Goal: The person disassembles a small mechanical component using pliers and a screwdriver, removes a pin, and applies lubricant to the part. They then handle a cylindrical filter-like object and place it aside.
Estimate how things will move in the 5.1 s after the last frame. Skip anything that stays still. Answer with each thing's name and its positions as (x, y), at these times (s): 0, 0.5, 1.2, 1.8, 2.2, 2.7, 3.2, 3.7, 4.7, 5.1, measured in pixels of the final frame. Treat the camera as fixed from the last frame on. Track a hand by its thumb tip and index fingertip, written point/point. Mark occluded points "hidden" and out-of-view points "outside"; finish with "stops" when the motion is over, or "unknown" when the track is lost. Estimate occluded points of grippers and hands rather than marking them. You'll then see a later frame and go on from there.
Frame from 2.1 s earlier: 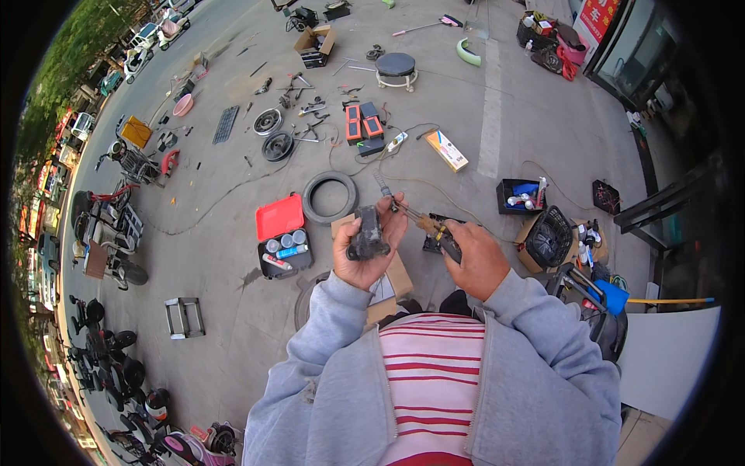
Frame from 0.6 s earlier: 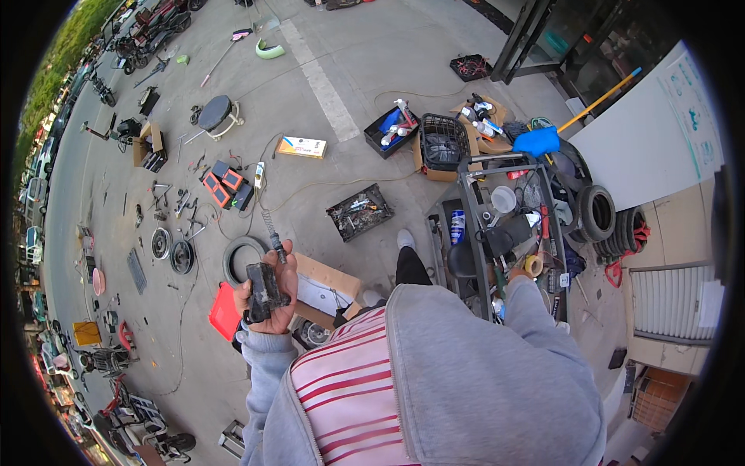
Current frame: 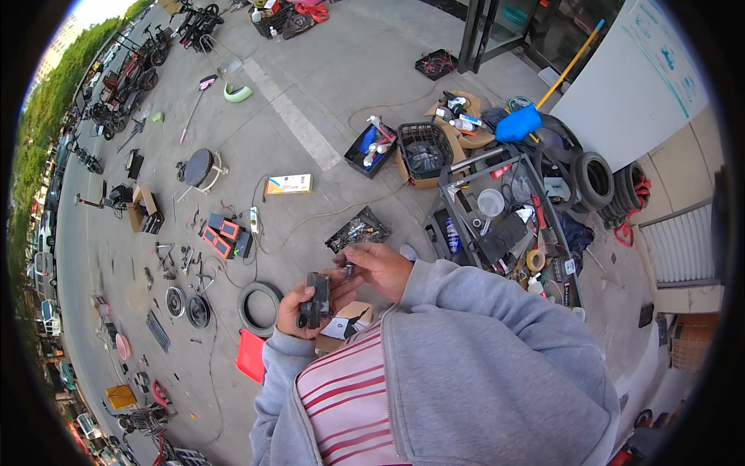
black brake master cylinder body: (315, 301) (274, 270) (248, 235) (177, 277) (168, 303) (160, 276) (148, 238) (147, 238) (178, 237) (200, 247)
small piston with coil spring: (349, 268) (364, 230) (361, 171) (300, 170) (264, 164) (231, 137) (193, 107) (145, 145) (166, 211) (190, 221)
left hand: (308, 288)/(340, 272) (261, 263)/(279, 250) (240, 243)/(254, 226) (188, 282)/(180, 287) (169, 313)/(171, 311) (161, 292)/(164, 288) (149, 252)/(153, 251) (151, 248)/(155, 247) (180, 238)/(187, 241) (203, 248)/(208, 248)
right hand: (354, 240)/(341, 255) (363, 211)/(355, 220) (354, 159)/(351, 167) (293, 159)/(293, 165) (257, 153)/(256, 158) (226, 132)/(226, 135) (190, 105)/(190, 108) (142, 146)/(143, 149) (167, 212)/(168, 210) (191, 222)/(191, 221)

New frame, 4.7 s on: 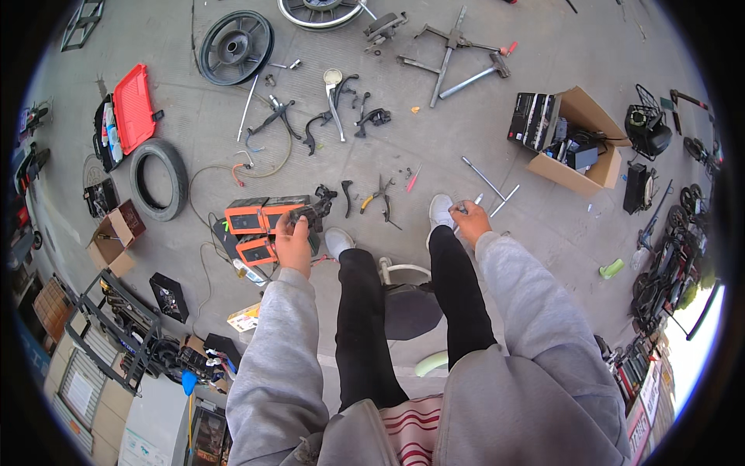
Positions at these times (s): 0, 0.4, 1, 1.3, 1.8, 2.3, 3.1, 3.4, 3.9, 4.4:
black brake master cylinder body: (310, 214) (332, 159) stops
small piston with coil spring: (460, 209) (421, 175) (372, 162) (337, 200) (354, 204) (346, 207) (344, 213) (346, 213) (353, 207) (367, 205)
left hand: (299, 216)/(290, 211) (321, 162)/(320, 163) (338, 159)/(364, 149) (315, 189)/(335, 189) (355, 212)/(350, 205) (339, 194)/(342, 196) (338, 198)/(346, 204) (339, 197)/(346, 205) (347, 189)/(354, 200) (361, 186)/(369, 196)
right hand: (452, 211)/(453, 212) (413, 176)/(421, 175) (374, 176)/(372, 162) (367, 187)/(360, 173) (361, 195)/(358, 193) (357, 198)/(355, 194) (365, 198)/(363, 196) (362, 201)/(359, 198) (400, 175)/(397, 170) (397, 182)/(395, 177)

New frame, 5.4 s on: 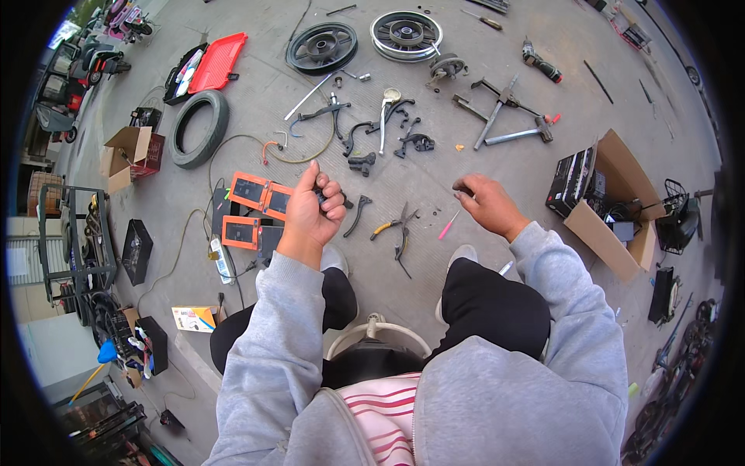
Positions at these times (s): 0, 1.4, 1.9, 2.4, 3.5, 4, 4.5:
small piston with coil spring: (319, 196) hidden (220, 323) (182, 280) (259, 415) (154, 415) (149, 404)
left hand: (310, 162)/(317, 183) (224, 377)/(211, 355) (170, 368)/(170, 352) (132, 375)/(133, 364) (121, 362)/(124, 359) (143, 409)/(146, 408) (141, 382)/(140, 379)
right hand: (463, 201)/(462, 193) (223, 327)/(217, 337) (195, 306)/(206, 315) (168, 257)/(176, 270) (252, 401)/(252, 407) (140, 406)/(147, 411) (138, 391)/(142, 398)

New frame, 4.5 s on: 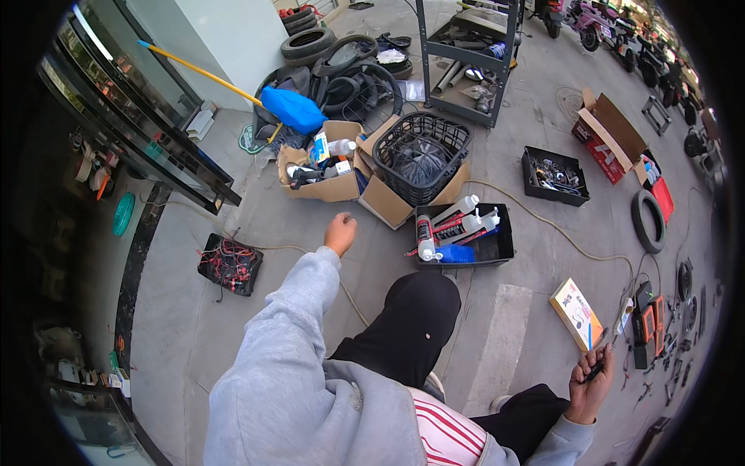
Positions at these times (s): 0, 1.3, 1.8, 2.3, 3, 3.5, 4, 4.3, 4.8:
small piston with coil spring: (594, 370) (543, 298) (540, 301) (542, 303) (541, 287) (364, 224) (361, 267) (357, 279) (363, 281)
clear plastic bag of small parts: hidden (334, 194) (334, 194) (334, 194) (333, 208) (292, 200) (305, 256) (309, 268) (325, 277)
black handheld power tool: (310, 179) (315, 234) (329, 229) (321, 254) stops
left hand: (352, 220)/(349, 213) (361, 249)/(356, 250) (335, 238)/(328, 249) (335, 249)/(326, 254) (326, 222)/(323, 225) (304, 225)/(302, 224) (325, 276)/(323, 276) (326, 291)/(322, 289) (352, 286)/(352, 278)
right hand: (612, 344)/(602, 356) (553, 269)/(546, 283) (548, 270)/(542, 283) (551, 275)/(545, 288) (548, 257)/(542, 270) (348, 228)/(346, 233) (347, 274)/(355, 281) (349, 288)/(355, 286) (357, 291)/(363, 290)

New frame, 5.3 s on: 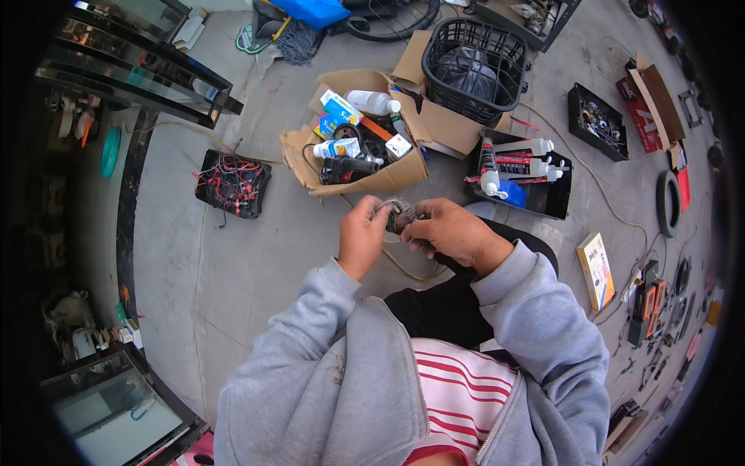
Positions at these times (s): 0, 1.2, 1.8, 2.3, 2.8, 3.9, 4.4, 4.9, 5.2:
round padded rolling stool: hidden hidden hidden hidden hidden (372, 287) (411, 293) (432, 285) (406, 289)
clear plastic bag of small parts: (396, 220) (397, 227) (375, 123) (367, 141) (381, 133) hidden hidden hidden hidden
left hand: (389, 208)/(383, 211) (389, 213)/(384, 218) (352, 105)/(346, 109) (354, 123)/(356, 120) (361, 142)/(362, 133) (649, 351)/(653, 351) (667, 329)/(668, 329) (651, 409)/(652, 410) (634, 417)/(635, 418)
right hand: (407, 230)/(402, 228) (405, 215)/(404, 231) (424, 176)/(421, 180) (429, 178)/(423, 184) (615, 256)/(611, 243) (436, 313)/(425, 313) (476, 335)/(465, 334) (496, 343)/(485, 340) (478, 348)/(466, 344)

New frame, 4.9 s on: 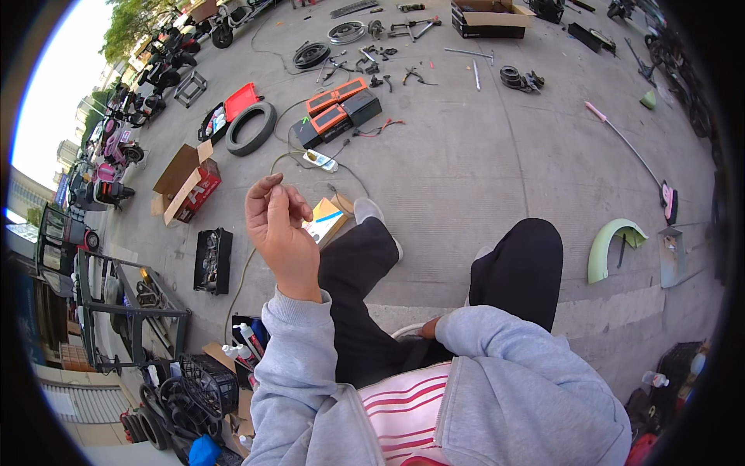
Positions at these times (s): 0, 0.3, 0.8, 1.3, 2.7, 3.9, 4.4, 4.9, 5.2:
round padded rolling stool: (417, 345) (424, 357) (453, 310) (463, 135) stops
left hand: (275, 188)/(279, 177) (349, 150)/(352, 140) (303, 79)/(307, 67) (260, 108)/(260, 96) (337, 0)/outside outside outside outside (316, 1)/(312, 2)
right hand: (401, 338)/(411, 336) (415, 348)/(424, 350) (443, 299)/(451, 301) (440, 134)/(442, 138) (410, 30)/(413, 33) (433, 75)/(441, 79) (419, 85)/(422, 87) (374, 83)/(372, 80) (356, 72)/(353, 72)

